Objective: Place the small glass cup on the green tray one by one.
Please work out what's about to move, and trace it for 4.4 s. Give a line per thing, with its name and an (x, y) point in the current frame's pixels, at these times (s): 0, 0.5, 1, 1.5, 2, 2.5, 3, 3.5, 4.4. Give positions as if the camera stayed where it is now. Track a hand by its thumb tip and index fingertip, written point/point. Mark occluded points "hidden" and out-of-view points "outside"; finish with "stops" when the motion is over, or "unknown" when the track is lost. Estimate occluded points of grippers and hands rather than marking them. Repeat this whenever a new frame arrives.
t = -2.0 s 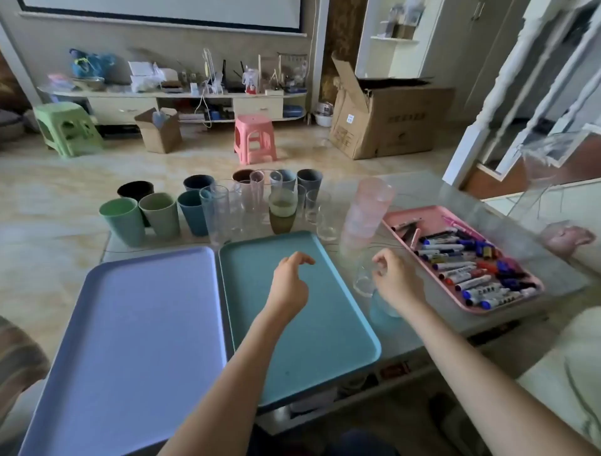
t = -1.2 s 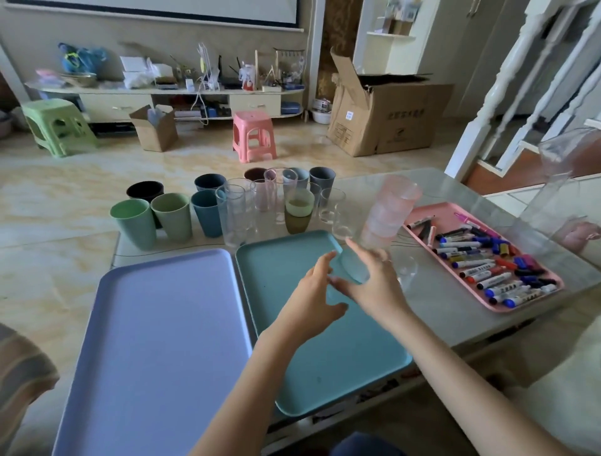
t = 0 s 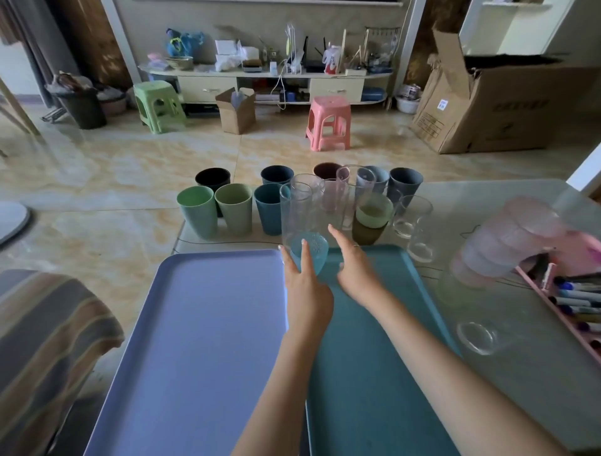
pink textured glass cup: (526, 224) (526, 224) (527, 220) (584, 189) (432, 236) (321, 282) (319, 290) stops
frosted textured glass cup: (502, 243) (502, 243) (502, 245) (519, 215) (349, 233) (263, 257) (285, 254) (354, 301) (326, 338)
left hand: (312, 287)/(304, 238) (469, 291)/(478, 233) (534, 258)/(496, 218) (567, 231)/(515, 185) (387, 233)/(330, 212) (287, 250)/(239, 242) (313, 262)/(272, 235) (307, 266)/(302, 258) (303, 283)/(294, 273)
right hand: (343, 266)/(332, 222) (520, 211)/(580, 182) (507, 219)/(554, 184) outside (444, 231)/(471, 208) (304, 296)/(331, 254) (307, 280)/(336, 239) (335, 323)/(361, 269) (315, 373)/(333, 303)

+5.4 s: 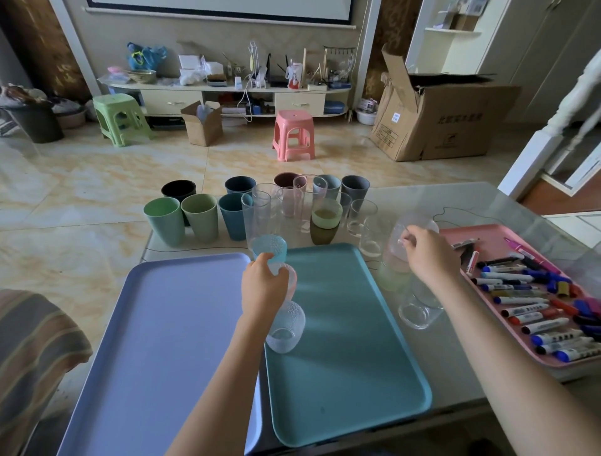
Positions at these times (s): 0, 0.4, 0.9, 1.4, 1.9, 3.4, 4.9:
frosted textured glass cup: (411, 232) (368, 235) (316, 382) (293, 381) stops
pink textured glass cup: (397, 261) (397, 261) (397, 261) (397, 261) (397, 261) (378, 253) (308, 249)
green textured glass cup: (392, 278) (392, 278) (392, 278) (392, 278) (392, 278) (361, 278) (266, 239)
left hand: (278, 269)/(270, 251) (270, 278)/(269, 260) (261, 308)/(277, 292) (260, 317)/(277, 301) (268, 304)/(279, 285) (342, 290)/(330, 256) (282, 254)/(249, 226)
right hand: (407, 238)/(405, 244) (368, 247)/(364, 252) (326, 412)/(325, 399) (312, 404)/(303, 406) (326, 337)/(335, 337) (365, 261)/(378, 230) (303, 260)/(311, 224)

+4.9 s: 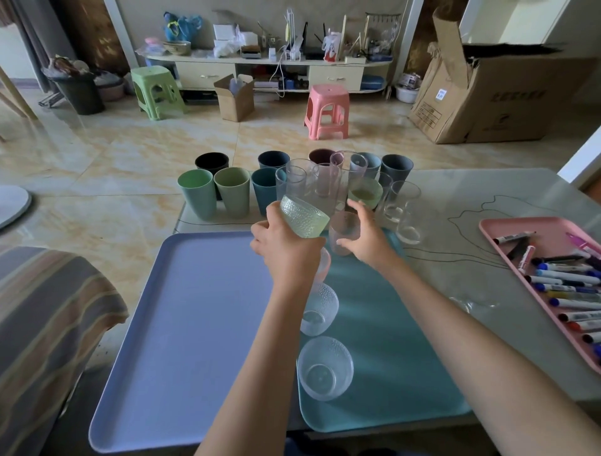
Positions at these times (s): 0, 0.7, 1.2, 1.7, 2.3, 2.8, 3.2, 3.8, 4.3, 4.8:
green textured glass cup: (303, 217) (375, 237) (359, 265) stops
green textured glass cup: (365, 193) (365, 193) (365, 193) (365, 193) (365, 193) (365, 193) (365, 193) (365, 194) (392, 183) (391, 215)
olive brown glass cup: (360, 214) (360, 214) (360, 214) (360, 214) (360, 214) (360, 214) (360, 214) (356, 209) (373, 205) (358, 238)
left hand: (320, 234)/(285, 202) (349, 263)/(336, 220) (315, 260)/(310, 240) (308, 267)/(310, 246) (308, 273)/(306, 257) (308, 276)/(306, 262) (308, 273)/(307, 257) (290, 258)/(291, 241) (290, 257)/(294, 238) (370, 266)/(344, 208)
right hand: (337, 242)/(348, 204) (362, 239)/(385, 208) (348, 272)/(368, 242) (337, 271)/(362, 232) (337, 267)/(360, 234) (343, 263)/(362, 238) (367, 260)/(375, 244) (360, 217)/(368, 197) (384, 211)/(397, 188) (382, 250)/(380, 231)

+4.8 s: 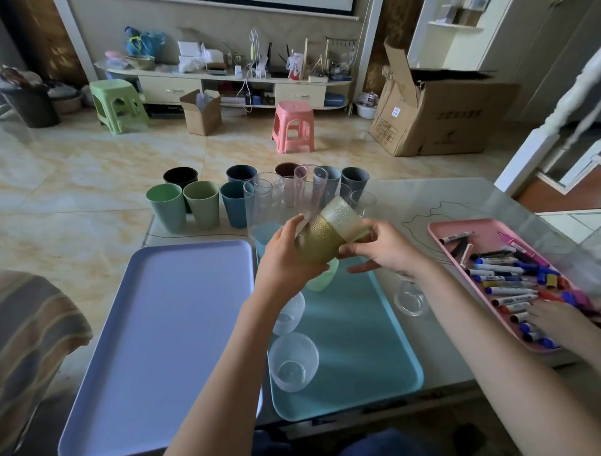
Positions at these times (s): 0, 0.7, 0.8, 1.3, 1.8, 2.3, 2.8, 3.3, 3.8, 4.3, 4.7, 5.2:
green textured glass cup: (343, 219) (350, 272) (341, 291) (326, 307) (332, 306) stops
olive brown glass cup: (318, 241) (270, 241) (266, 241) (290, 244) (333, 276) (368, 336) (347, 349) (346, 352) (345, 354) stops
left hand: (330, 265)/(305, 215) (290, 255)/(254, 229) (288, 251)/(247, 224) (308, 267)/(280, 234) (356, 306)/(327, 267) (318, 316)/(326, 310) (324, 311)/(325, 304) (323, 313)/(324, 306) (329, 317)/(327, 311) (327, 319)/(328, 310) (316, 302)/(332, 305) (312, 241)/(321, 247)
right hand: (339, 250)/(337, 234) (350, 286)/(358, 288) (339, 305)/(347, 307) (325, 330)/(331, 313) (318, 270)/(334, 250) (352, 342)/(369, 302) (333, 366)/(350, 319) (333, 370)/(346, 321) (333, 374)/(346, 323) (380, 295)/(388, 289) (424, 275)/(422, 275) (388, 208)/(373, 201)

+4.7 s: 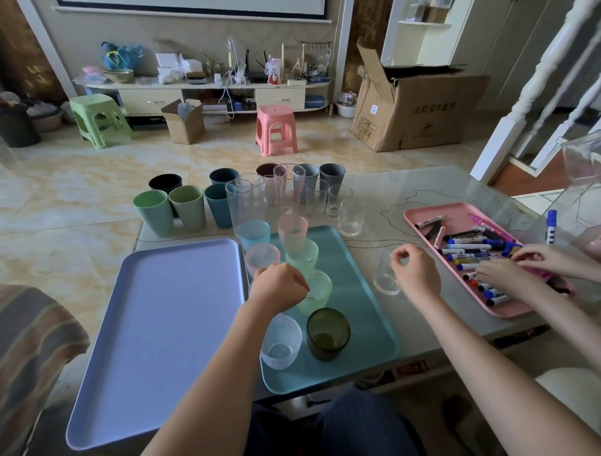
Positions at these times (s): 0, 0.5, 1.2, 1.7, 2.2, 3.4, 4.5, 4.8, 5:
small clear glass: (350, 218) (350, 218) (350, 218) (344, 214) (322, 232) stops
small clear glass: (338, 201) (338, 201) (338, 201) (338, 201) (338, 201) (354, 212) (334, 255) stops
left hand: (296, 286)/(312, 288) (291, 233)/(301, 237) (285, 234)/(297, 235) (289, 240)/(302, 240) (289, 240)/(301, 241) (281, 251)/(297, 246) (312, 259)/(308, 249) (330, 264)/(323, 244) (332, 262)/(325, 243)
right hand: (395, 255)/(394, 256) (362, 198)/(348, 193) (366, 208)/(364, 207) (363, 197)/(355, 203) (339, 215)/(334, 223) (363, 211)/(365, 211) (353, 256)/(353, 237) (377, 277)/(384, 250) (381, 275)/(382, 252)

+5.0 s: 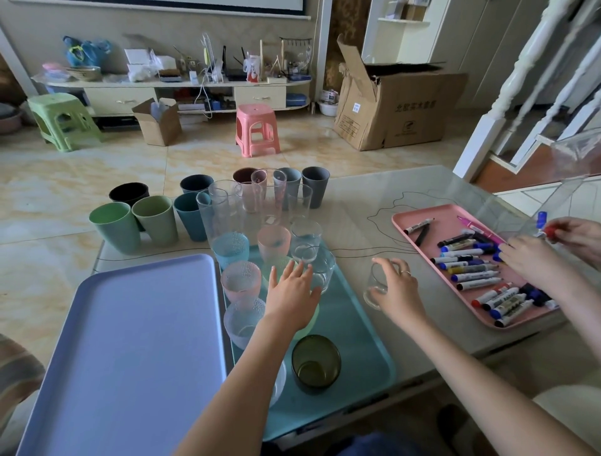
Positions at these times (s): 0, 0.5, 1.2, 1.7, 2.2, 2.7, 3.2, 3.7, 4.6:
small clear glass: (380, 284) (359, 282) (336, 307) stops
taller clear glass: (300, 202) (300, 202) (300, 202) (300, 202) (305, 207) (309, 207) (347, 215) (377, 325) (360, 340)
left hand: (319, 280)/(310, 257) (316, 283)/(312, 257) (315, 285)/(312, 257) (307, 269)/(306, 251) (294, 251)/(293, 244) (291, 255)/(293, 245) (309, 266)/(310, 251) (312, 324)/(323, 292) (218, 303)/(228, 285)
right hand: (372, 289)/(372, 264) (350, 289)/(354, 254) (328, 317)/(325, 275) (328, 255)/(331, 240) (312, 203)/(303, 191) (321, 202)/(320, 206) (359, 218)/(363, 219) (402, 332)/(402, 340) (392, 337)/(389, 320)

